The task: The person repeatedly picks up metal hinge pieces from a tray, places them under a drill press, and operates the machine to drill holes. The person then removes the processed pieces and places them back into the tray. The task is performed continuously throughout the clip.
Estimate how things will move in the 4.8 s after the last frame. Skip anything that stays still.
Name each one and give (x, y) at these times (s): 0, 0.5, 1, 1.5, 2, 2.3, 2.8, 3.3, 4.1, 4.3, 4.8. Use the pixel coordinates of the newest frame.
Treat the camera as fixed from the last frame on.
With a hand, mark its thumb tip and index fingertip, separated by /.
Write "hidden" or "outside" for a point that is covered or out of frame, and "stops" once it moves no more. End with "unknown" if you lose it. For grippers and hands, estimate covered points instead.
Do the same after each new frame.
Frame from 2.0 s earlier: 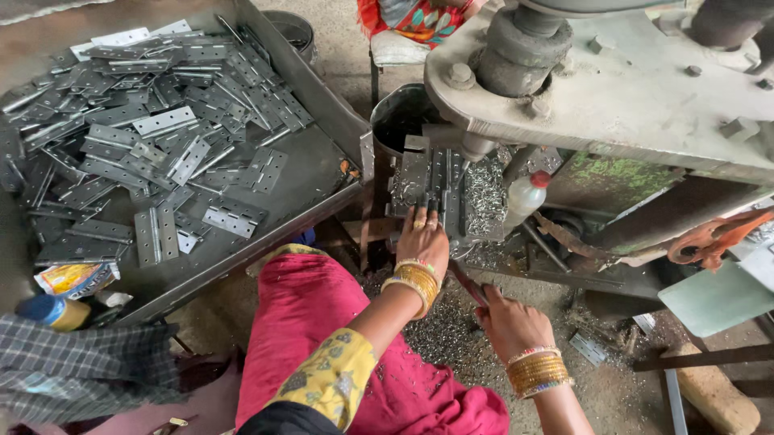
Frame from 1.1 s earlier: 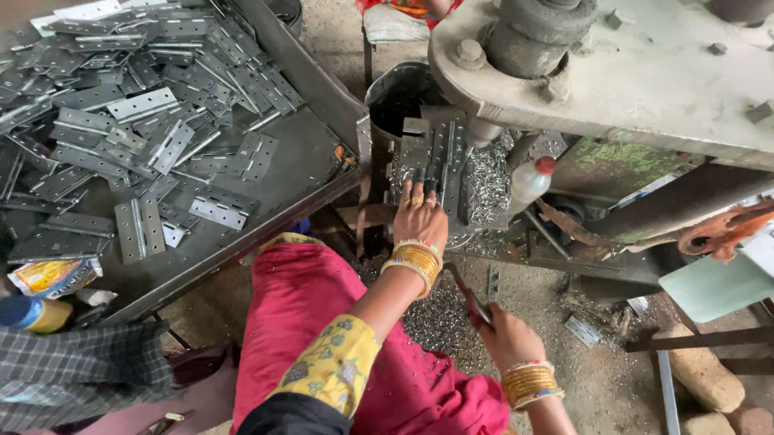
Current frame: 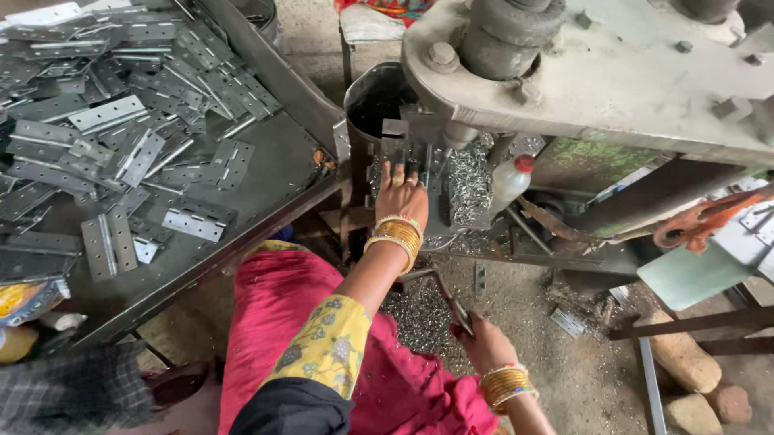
bent metal drill press lever: (449, 300) (447, 290) (465, 288) (453, 283) (450, 295) (448, 303) (448, 296) (453, 292) (454, 283) stops
steel hinge: (417, 161) (415, 158) (430, 169) (421, 205) (422, 189) (426, 179) (418, 163) (427, 161) (427, 161) (427, 161) (426, 153)
steel hinge: (229, 164) (229, 164) (229, 164) (229, 164) (229, 164) (229, 164) (229, 164) (229, 164) (286, 174) (389, 190) (422, 194)
left hand: (413, 203)/(416, 193) (415, 199)/(413, 178) (452, 227)/(451, 202) (421, 232)/(417, 233) (411, 225)/(413, 211) (414, 212)/(415, 203) (407, 200)/(406, 189) (362, 183)/(352, 171) (277, 191)/(269, 173) (383, 217)/(386, 207) (417, 220)/(413, 212)
right hand: (451, 322)/(462, 319) (465, 319)/(475, 298) (477, 300)/(484, 280) (470, 304)/(475, 284) (456, 324)/(463, 318) (449, 328)/(459, 322) (448, 325)/(461, 320) (478, 305)/(495, 285) (474, 292)/(489, 278) (473, 287)/(488, 277) (465, 308)/(478, 290)

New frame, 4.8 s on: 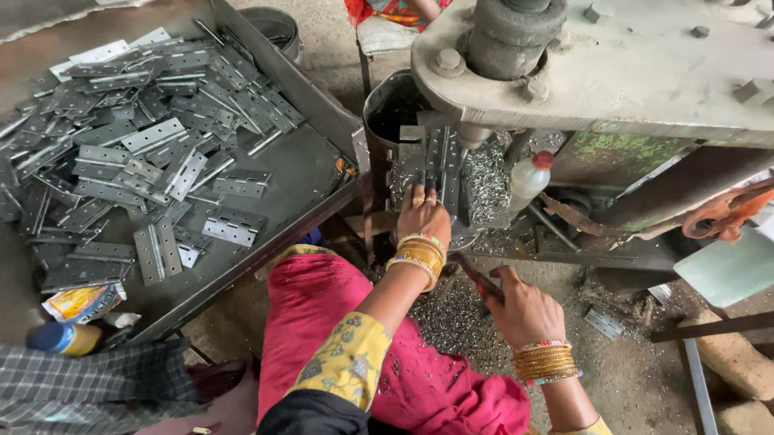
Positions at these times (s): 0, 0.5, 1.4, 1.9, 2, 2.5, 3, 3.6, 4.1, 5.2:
bent metal drill press lever: (473, 274) (469, 287) (464, 307) (476, 272) (478, 278) (474, 273) (469, 293) (463, 304) (460, 296) (477, 264)
steel hinge: (444, 151) (442, 132) hidden hidden hidden hidden hidden hidden hidden hidden
steel hinge: (440, 191) (439, 170) (435, 158) (454, 218) (446, 184) (442, 197) (439, 185) (438, 171) (431, 150) (449, 163)
left hand: (437, 216)/(433, 210) (435, 209)/(431, 194) (439, 195)/(437, 183) (452, 235)/(450, 218) (465, 215)/(464, 199) (430, 227)/(433, 222) (428, 222)/(429, 213) (434, 203)/(434, 191) (430, 191)/(431, 178) (243, 211)/(240, 198)
right hand: (488, 302)/(501, 285) (475, 320)/(482, 322) (474, 323)/(486, 323) (498, 283)/(508, 265) (497, 284)/(507, 268) (490, 291)/(500, 271) (470, 326)/(485, 325) (472, 319)/(486, 322) (468, 331)/(471, 324) (509, 267)/(524, 260)

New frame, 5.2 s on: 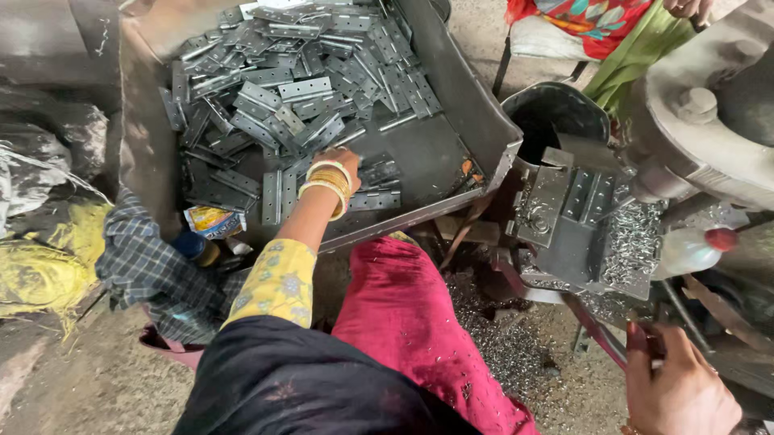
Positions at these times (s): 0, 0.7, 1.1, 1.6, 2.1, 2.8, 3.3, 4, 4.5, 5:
bent metal drill press lever: (588, 320) (597, 334) (596, 332) (583, 328) (550, 353) (549, 354) (552, 347) (593, 346) (586, 342) (549, 350)
steel hinge: (589, 197) (589, 197) (589, 197) (589, 197) (585, 197) (596, 177) hidden hidden hidden hidden
steel hinge: (375, 169) (363, 184) (455, 188) (566, 246) (562, 241) (577, 217) (580, 202) (577, 276) (564, 240) (561, 236)
left hand: (351, 182)/(350, 169) (372, 197)/(369, 173) (434, 194)/(441, 179) (544, 274)/(545, 262) (550, 258)/(548, 242) (556, 246)/(551, 233) (557, 237)/(556, 224) (551, 295)/(557, 283) (541, 276)/(545, 261) (544, 255)/(547, 239)
right hand: (631, 339)/(651, 338) (634, 347)/(652, 347) (627, 344)/(648, 348) (606, 354)/(621, 340) (549, 381)/(554, 381) (547, 374)/(555, 370) (548, 385)/(554, 386) (618, 357)/(641, 344) (609, 364)/(618, 349) (553, 374)/(562, 387)

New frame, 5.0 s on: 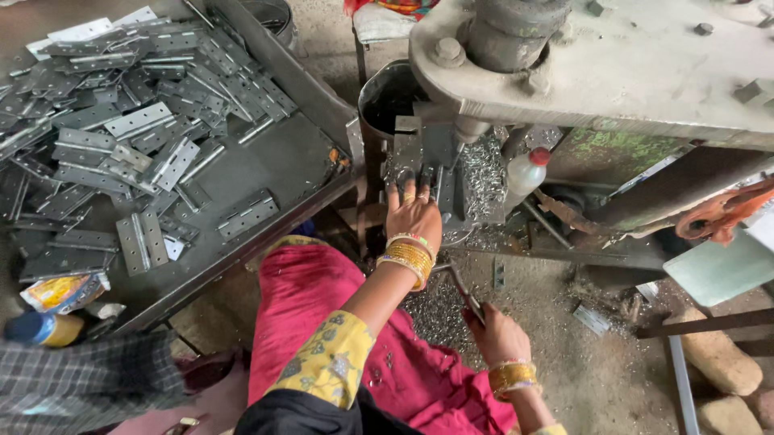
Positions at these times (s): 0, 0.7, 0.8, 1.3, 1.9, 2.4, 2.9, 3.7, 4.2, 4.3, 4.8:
bent metal drill press lever: (464, 292) (465, 287) (457, 299) (463, 291) (463, 298) (472, 273) (471, 267) (472, 268) (474, 270) (473, 267) (471, 276)
steel hinge: (435, 190) (438, 184) (429, 188) (437, 164) (440, 150) stops
shiny steel hinge: (248, 215) (248, 215) (248, 215) (248, 215) (248, 215) (242, 202) (250, 206) (249, 202) (397, 182) (442, 195) (440, 195)
left hand: (428, 210)/(429, 196) (429, 218)/(428, 206) (428, 214)/(428, 202) (433, 201)/(433, 186) (434, 183)/(433, 170) (278, 194)/(263, 173) (242, 218)/(235, 202) (240, 211)/(231, 204) (390, 197)/(400, 186) (445, 228)/(445, 222) (442, 220)/(442, 198)
right hand: (472, 311)/(484, 319) (471, 319)/(475, 322) (468, 315)/(478, 313) (465, 315)/(472, 315) (466, 319)/(475, 313) (507, 271)/(519, 265) (495, 261)/(504, 255) (494, 282)/(505, 269) (496, 280)/(507, 273) (493, 281)/(508, 270) (472, 294)/(490, 270)

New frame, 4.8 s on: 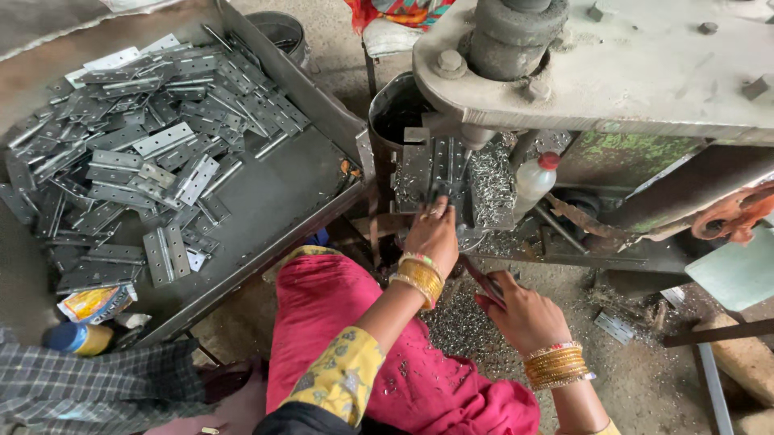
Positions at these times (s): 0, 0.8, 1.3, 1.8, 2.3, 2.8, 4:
bent metal drill press lever: (480, 279) (476, 302) (479, 297) (477, 290) (475, 316) (481, 280) (473, 292)
steel hinge: (450, 158) (448, 143) (445, 138) (444, 128) hidden hidden hidden
shiny steel hinge: (445, 201) (441, 189) (440, 181) (440, 165) (440, 169) (450, 198) (437, 188)
left hand: (450, 225)/(450, 204) (440, 215)/(436, 207) (442, 214)/(443, 203) (432, 209)/(431, 200) (434, 198)/(435, 187) (456, 248)/(444, 214) (440, 222)/(436, 209)
right hand: (482, 297)/(499, 273) (477, 324)/(485, 322) (483, 321)/(489, 318) (486, 327)/(495, 330) (483, 327)/(499, 328) (510, 281)/(519, 266) (479, 316)/(493, 323)

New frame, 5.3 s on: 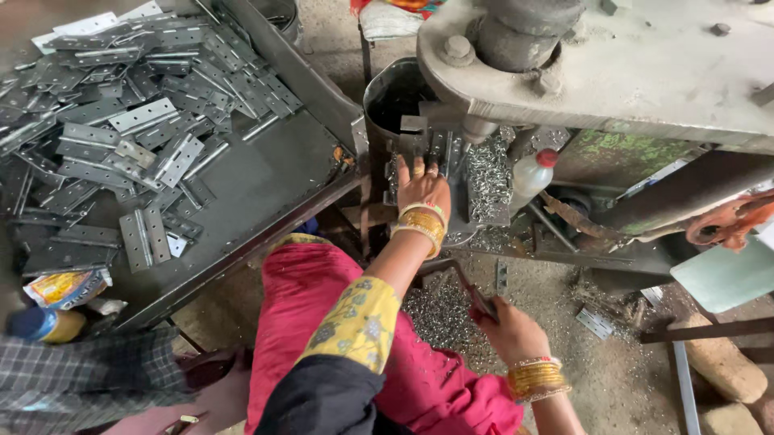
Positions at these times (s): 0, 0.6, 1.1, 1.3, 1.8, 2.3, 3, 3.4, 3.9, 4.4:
bent metal drill press lever: (469, 290) (486, 285) (476, 257) (475, 250) (483, 257) (483, 255) (473, 256) (471, 256) (471, 259) (471, 285)
shiny steel hinge: (444, 155) (455, 154) (455, 154) (455, 154) (455, 154) (455, 154) (455, 154) (455, 154) (448, 150) (445, 127)
shiny steel hinge: (179, 160) (179, 160) (218, 157) (229, 161) (262, 197) (259, 207) (252, 204) (365, 196) (441, 196) (437, 175)
left hand: (432, 202)/(433, 189) (321, 181)/(317, 172) (225, 184)/(205, 169) (236, 191)/(226, 191) (254, 217)/(236, 207) (236, 219)/(237, 203) (238, 206)/(231, 192) (343, 203)/(351, 194) (437, 226)/(436, 220) (435, 217)/(432, 203)
right hand: (472, 322)/(480, 319) (524, 297)/(532, 287) (515, 247)/(523, 252) (502, 238)/(517, 249) (501, 249)/(516, 246) (504, 252)/(515, 241) (497, 247)/(511, 244) (495, 254)/(511, 247) (494, 279)/(508, 266) (477, 321)/(492, 318)

